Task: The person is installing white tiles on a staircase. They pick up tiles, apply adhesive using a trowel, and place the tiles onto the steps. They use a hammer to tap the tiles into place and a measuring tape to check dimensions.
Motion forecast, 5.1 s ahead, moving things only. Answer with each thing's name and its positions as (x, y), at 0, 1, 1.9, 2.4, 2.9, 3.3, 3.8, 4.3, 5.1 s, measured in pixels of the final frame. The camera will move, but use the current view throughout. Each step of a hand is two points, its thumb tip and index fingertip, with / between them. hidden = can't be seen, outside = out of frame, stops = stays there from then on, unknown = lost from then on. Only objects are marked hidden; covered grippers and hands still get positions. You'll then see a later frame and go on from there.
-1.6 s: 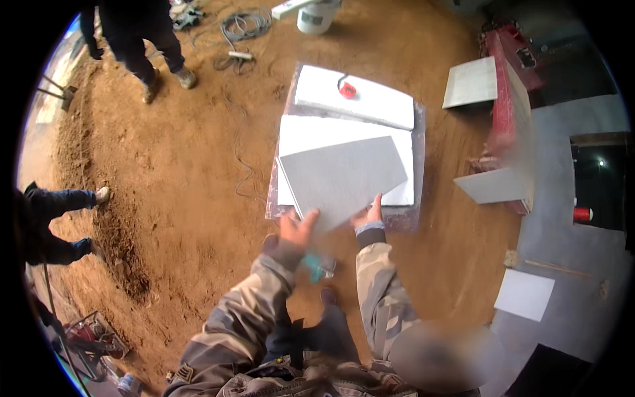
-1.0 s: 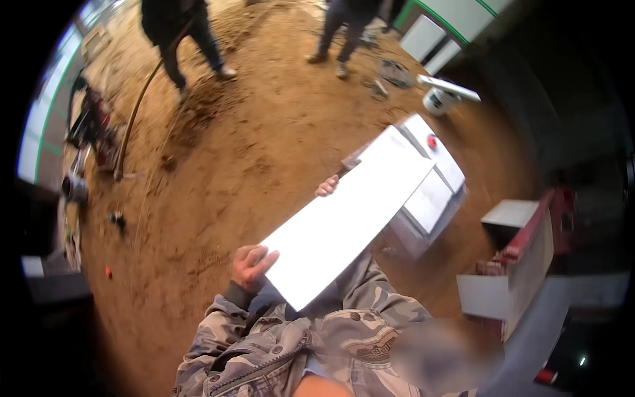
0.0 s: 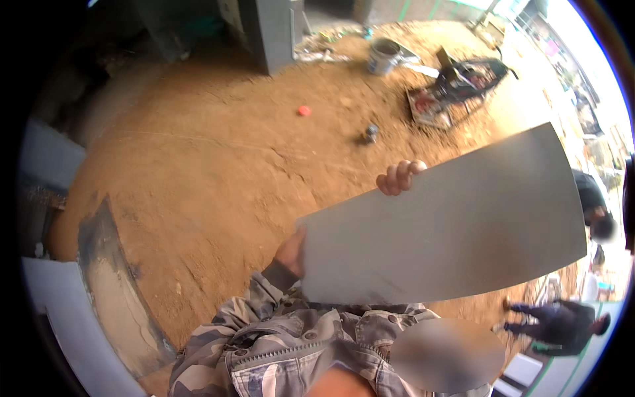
large white rectangular tile: (446, 228) (321, 20) (335, 28) (323, 42) (318, 44) stops
left hand: (302, 229)/(322, 231) (248, 54)/(259, 57) (326, 42)/(326, 49) (328, 52)/(328, 58) (324, 55)/(324, 61) (322, 57)/(323, 63) (318, 54)/(320, 60) stops
right hand: (434, 178)/(419, 176) (368, 16)/(359, 17) (342, 16)/(344, 21) (320, 32)/(324, 37) (315, 35)/(317, 38) (314, 35)/(317, 38) (314, 34)/(315, 38) (314, 34)/(316, 37) (315, 25)/(313, 34)

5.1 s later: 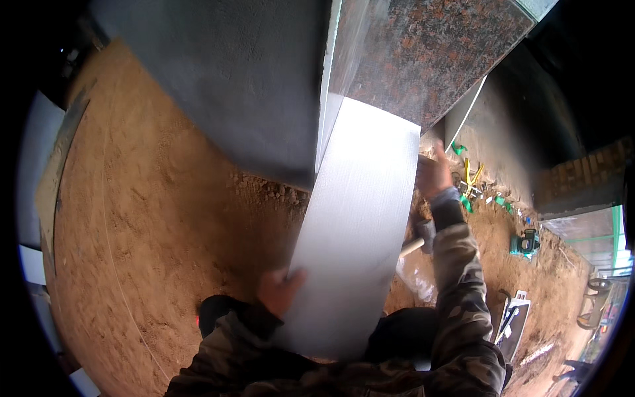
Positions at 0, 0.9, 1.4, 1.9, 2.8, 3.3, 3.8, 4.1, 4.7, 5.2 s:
large white rectangular tile: (353, 224) (355, 227) (373, 249) (371, 248) (354, 228) (358, 228) (358, 218) (355, 218) (354, 215) (352, 221)
left hand: (302, 270)/(295, 284) (306, 270)/(299, 281) (333, 281)/(322, 290) (326, 279)/(317, 290) (299, 267)/(294, 284) (299, 276)/(298, 289) (297, 272)/(292, 288) stops
right hand: (437, 143)/(410, 156) (415, 139)/(401, 144) (423, 168)/(419, 167) (421, 175)/(419, 178) (409, 136)/(406, 143) (414, 138)/(411, 141) (425, 124)/(407, 125) (432, 114)/(409, 121) (420, 107)/(401, 117) (406, 118)/(398, 123)

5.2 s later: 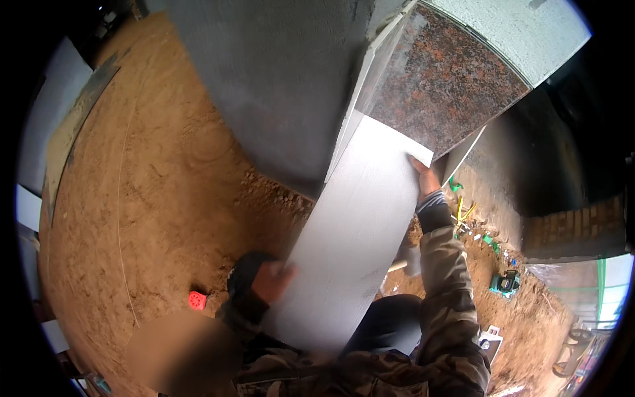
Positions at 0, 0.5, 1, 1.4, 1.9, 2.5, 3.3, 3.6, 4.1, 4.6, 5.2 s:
large white rectangular tile: (349, 232) (367, 212) (368, 211) (371, 224) (385, 233) (387, 246) outside outside (519, 380) (536, 208) (509, 145)
left hand: (295, 267)/(287, 278) (296, 268)/(284, 282) (288, 268)/(284, 283) (281, 272)/(270, 292) (286, 285)/(270, 304) (293, 286)/(284, 302) (251, 390)/(257, 377) (235, 365)/(246, 346) (215, 395)/(216, 381) outside outside
right hand: (412, 156)/(406, 158) (452, 133)/(439, 134) (469, 110)/(456, 115) (467, 113)/(452, 119) (485, 113)/(457, 125) (481, 117)/(458, 128) unknown

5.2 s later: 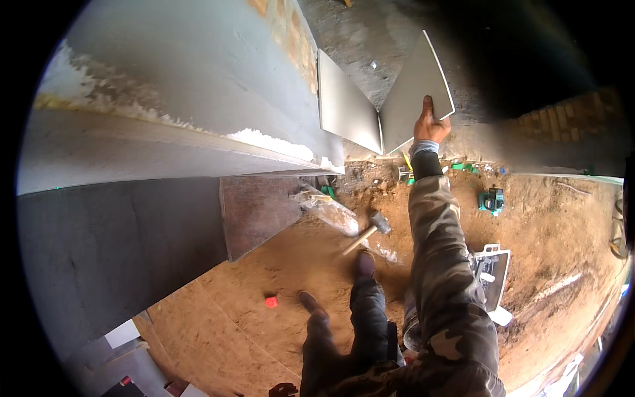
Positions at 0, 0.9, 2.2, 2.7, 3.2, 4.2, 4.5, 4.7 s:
large white rectangular tile: (414, 97) (363, 85) (366, 152) stops
left hand: (293, 393)/(291, 386) (291, 377)/(294, 374) (247, 249)/(250, 246) (205, 246)/(196, 245) (210, 242)/(204, 240) (294, 253)/(294, 251) (332, 254)/(332, 253) (324, 264)/(325, 264)
right hand: (429, 97)/(433, 95) (358, 114)/(366, 97) (352, 278)/(353, 280) (324, 223)/(325, 220) (302, 217)/(306, 210) (306, 209)/(305, 203) (311, 196)/(311, 190) (314, 198)/(312, 193)

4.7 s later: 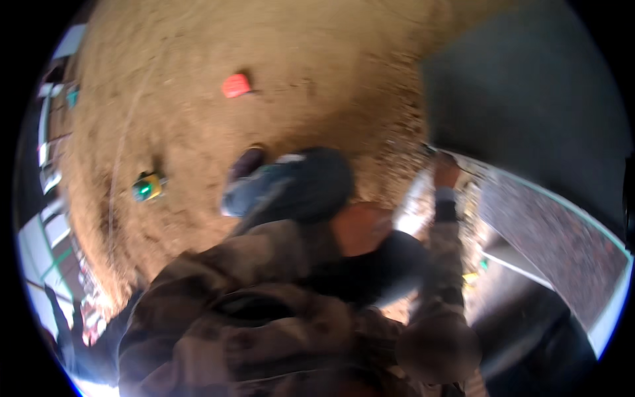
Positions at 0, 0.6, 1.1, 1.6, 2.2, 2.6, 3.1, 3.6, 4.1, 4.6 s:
left hand: (387, 229)/(385, 227) (378, 250)/(375, 251) (389, 247)/(385, 248) (392, 246)/(388, 248) (394, 244)/(390, 243) (396, 243)/(391, 242) (396, 243)/(391, 240) (396, 237)/(392, 236) (396, 236)/(390, 235) (400, 234)/(396, 233)
right hand: (436, 157)/(440, 153) (437, 156)/(443, 157) (441, 157)/(449, 162) (442, 156)/(450, 158) (440, 154)/(447, 156) (456, 158)/(463, 164) (519, 183)/(523, 208) (586, 224)/(581, 230) (617, 250)/(609, 254) (617, 256)/(610, 258)

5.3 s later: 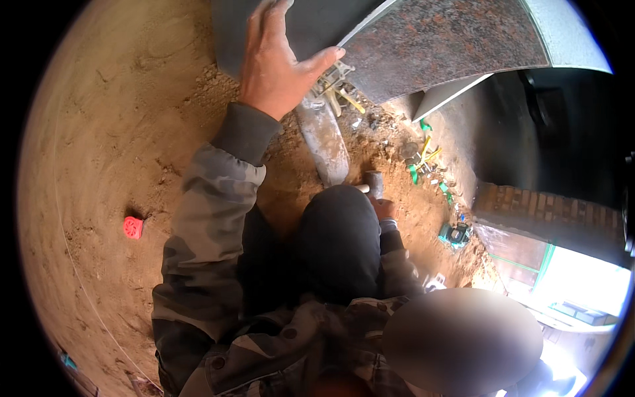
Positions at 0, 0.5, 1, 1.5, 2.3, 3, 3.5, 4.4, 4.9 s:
rubber mallet with wooden handle: (370, 187) (377, 190) (495, 163) (516, 76) (499, 63) (493, 69) (492, 67) (488, 68) (486, 68)
left hand: (342, 41)/(297, 2) (391, 37)/outside unknown
right hand: (366, 203)/(373, 204) (361, 189)/(365, 192) (499, 160)/(493, 151) (526, 90)/(518, 78) (515, 81)/(507, 70) (508, 86)/(503, 77) (510, 88)/(503, 79) (501, 82)/(495, 72) (505, 87)/(498, 75)

